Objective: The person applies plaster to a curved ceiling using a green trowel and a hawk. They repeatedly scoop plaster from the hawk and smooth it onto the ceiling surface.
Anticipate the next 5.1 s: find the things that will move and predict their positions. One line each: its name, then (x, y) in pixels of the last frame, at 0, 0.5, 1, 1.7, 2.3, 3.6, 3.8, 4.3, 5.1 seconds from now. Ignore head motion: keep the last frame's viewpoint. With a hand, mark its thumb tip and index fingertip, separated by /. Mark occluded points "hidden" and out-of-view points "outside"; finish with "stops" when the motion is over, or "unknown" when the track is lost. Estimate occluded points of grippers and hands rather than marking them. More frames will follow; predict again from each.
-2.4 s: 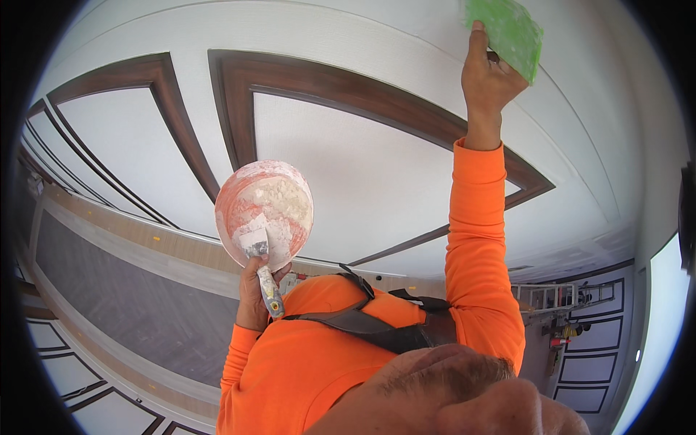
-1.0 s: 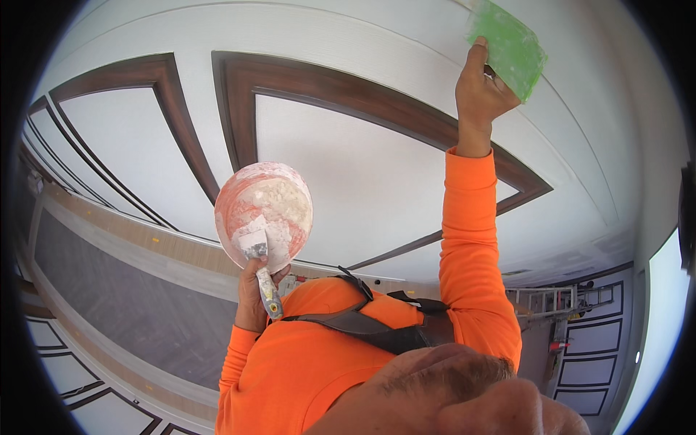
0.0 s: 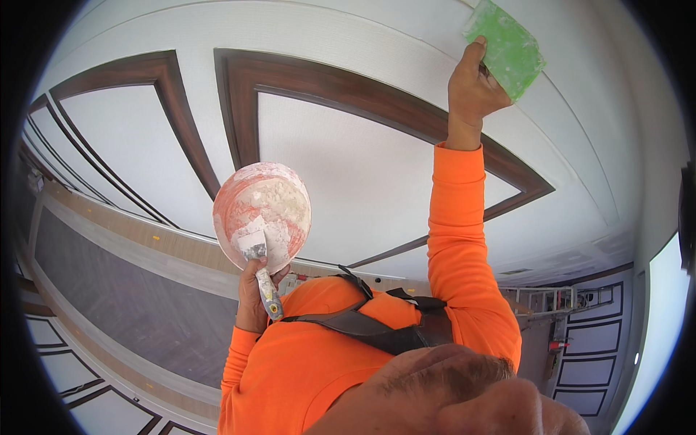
green plastic scraper: (506, 48) (510, 49) (509, 47) (518, 51) (520, 40) (528, 43) (515, 39) (527, 42) (511, 47)
right hand: (482, 41)/(486, 41) (484, 37)/(486, 37) (487, 41)/(488, 42) (492, 40)/(493, 41) (493, 32)/(494, 31) (497, 33)/(495, 33) (493, 31)/(492, 30) (499, 33)/(496, 33) (488, 41)/(490, 39)

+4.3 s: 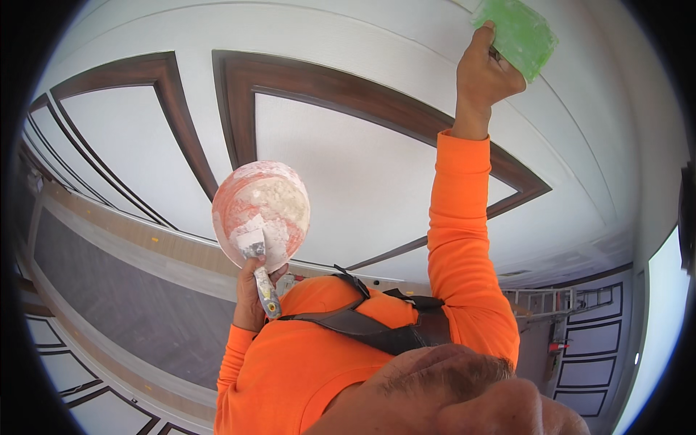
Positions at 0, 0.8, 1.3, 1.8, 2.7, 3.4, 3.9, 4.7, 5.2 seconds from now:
green plastic scraper: (518, 34) (501, 39) (512, 41) (521, 52) (502, 51) (491, 64) (439, 170) (355, 208) (327, 198)
red plaster bowl: (261, 215) (262, 216) (262, 216) (263, 216) (263, 216) (266, 216) (276, 214) (280, 219) (279, 220)
right hand: (489, 25)/(487, 25) (478, 33)/(481, 31) (488, 35)/(490, 35) (493, 42)/(493, 41) (477, 43)/(480, 42) (469, 56)/(472, 52) (413, 170)/(419, 160) (343, 224)/(347, 219) (319, 216)/(321, 211)

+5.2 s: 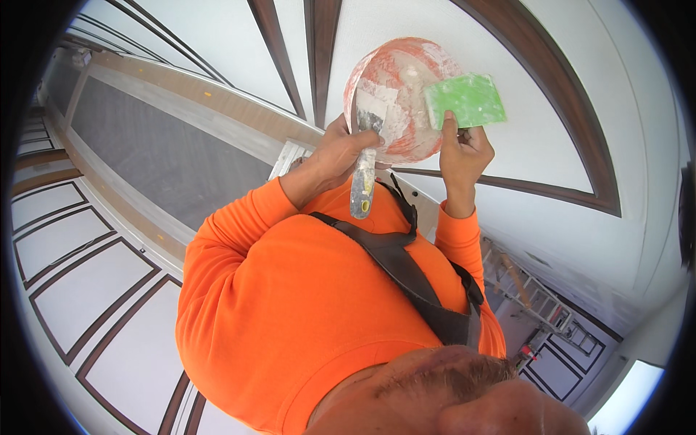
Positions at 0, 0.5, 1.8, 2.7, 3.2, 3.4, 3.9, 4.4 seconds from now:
green plastic scraper: (464, 101) (458, 96) (441, 131) (456, 96) (453, 95) (455, 94) (444, 125) (473, 102)
right hand: (449, 115)/(451, 111) (444, 111)/(449, 106) (450, 133)/(456, 120) (443, 111)/(447, 107) (442, 110)/(445, 103) (446, 108)/(449, 100) (443, 125)/(456, 111) (460, 112)/(463, 106)

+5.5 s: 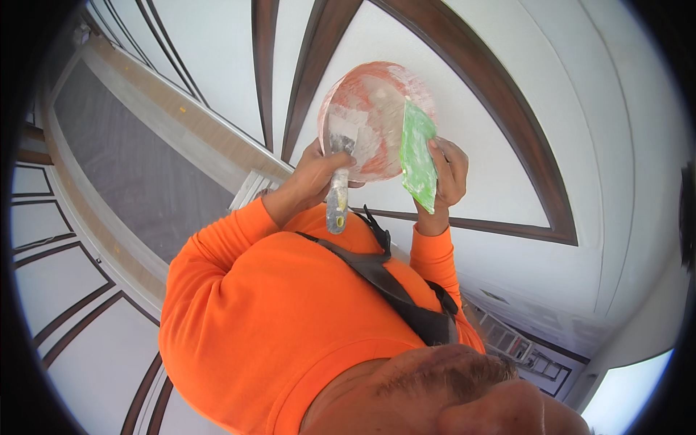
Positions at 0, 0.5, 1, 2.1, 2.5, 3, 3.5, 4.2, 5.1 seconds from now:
green plastic scraper: (419, 154) (634, 153) hidden hidden hidden (663, 105) (662, 110) (659, 121) (648, 127)
red plaster bowl: (377, 122) (370, 122) stops
right hand: (420, 151)/(433, 140) (622, 146)/(622, 147) (662, 113)/(663, 120) (654, 101)/(656, 108) (654, 100)/(656, 108) (653, 104)/(655, 110) (650, 105)/(654, 113) (648, 115)/(650, 119) (632, 112)/(634, 115)

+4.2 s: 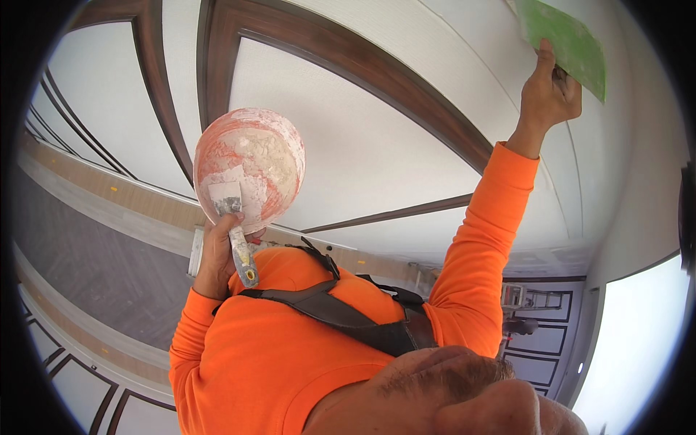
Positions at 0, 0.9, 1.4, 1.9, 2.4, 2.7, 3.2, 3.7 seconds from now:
green plastic scraper: (562, 42) (548, 55) (548, 58) (551, 57) (562, 47) (559, 26) (553, 17) (552, 14)
right hand: (545, 43)/(550, 45) (523, 47)/(526, 49) (526, 50)/(529, 51) (524, 47)/(529, 49) (540, 45)/(544, 46) (544, 30)/(546, 36) (541, 23)/(543, 29) (541, 24)/(544, 33)

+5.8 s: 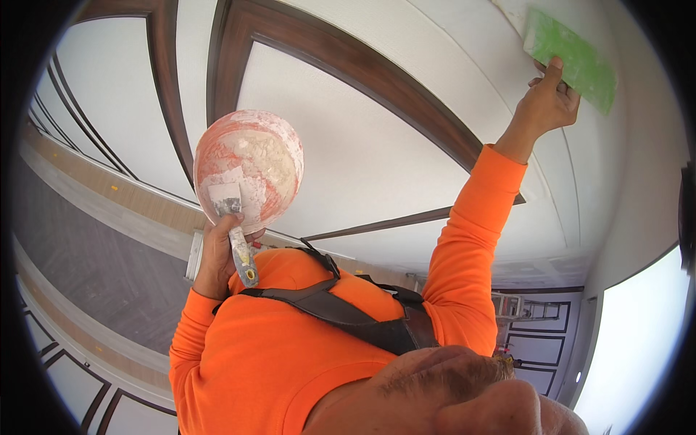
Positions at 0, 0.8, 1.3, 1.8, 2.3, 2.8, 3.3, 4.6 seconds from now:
green plastic scraper: (571, 58) (547, 63) (539, 58) (541, 66) (538, 63) (542, 57) (550, 69) (518, 52)
right hand: (553, 58)/(554, 62) (526, 56)/(526, 57) (513, 45)/(516, 47) (517, 52)/(519, 54) (514, 51)/(514, 53) (519, 44)/(514, 46) (526, 56)/(526, 57) (519, 63)/(520, 41)

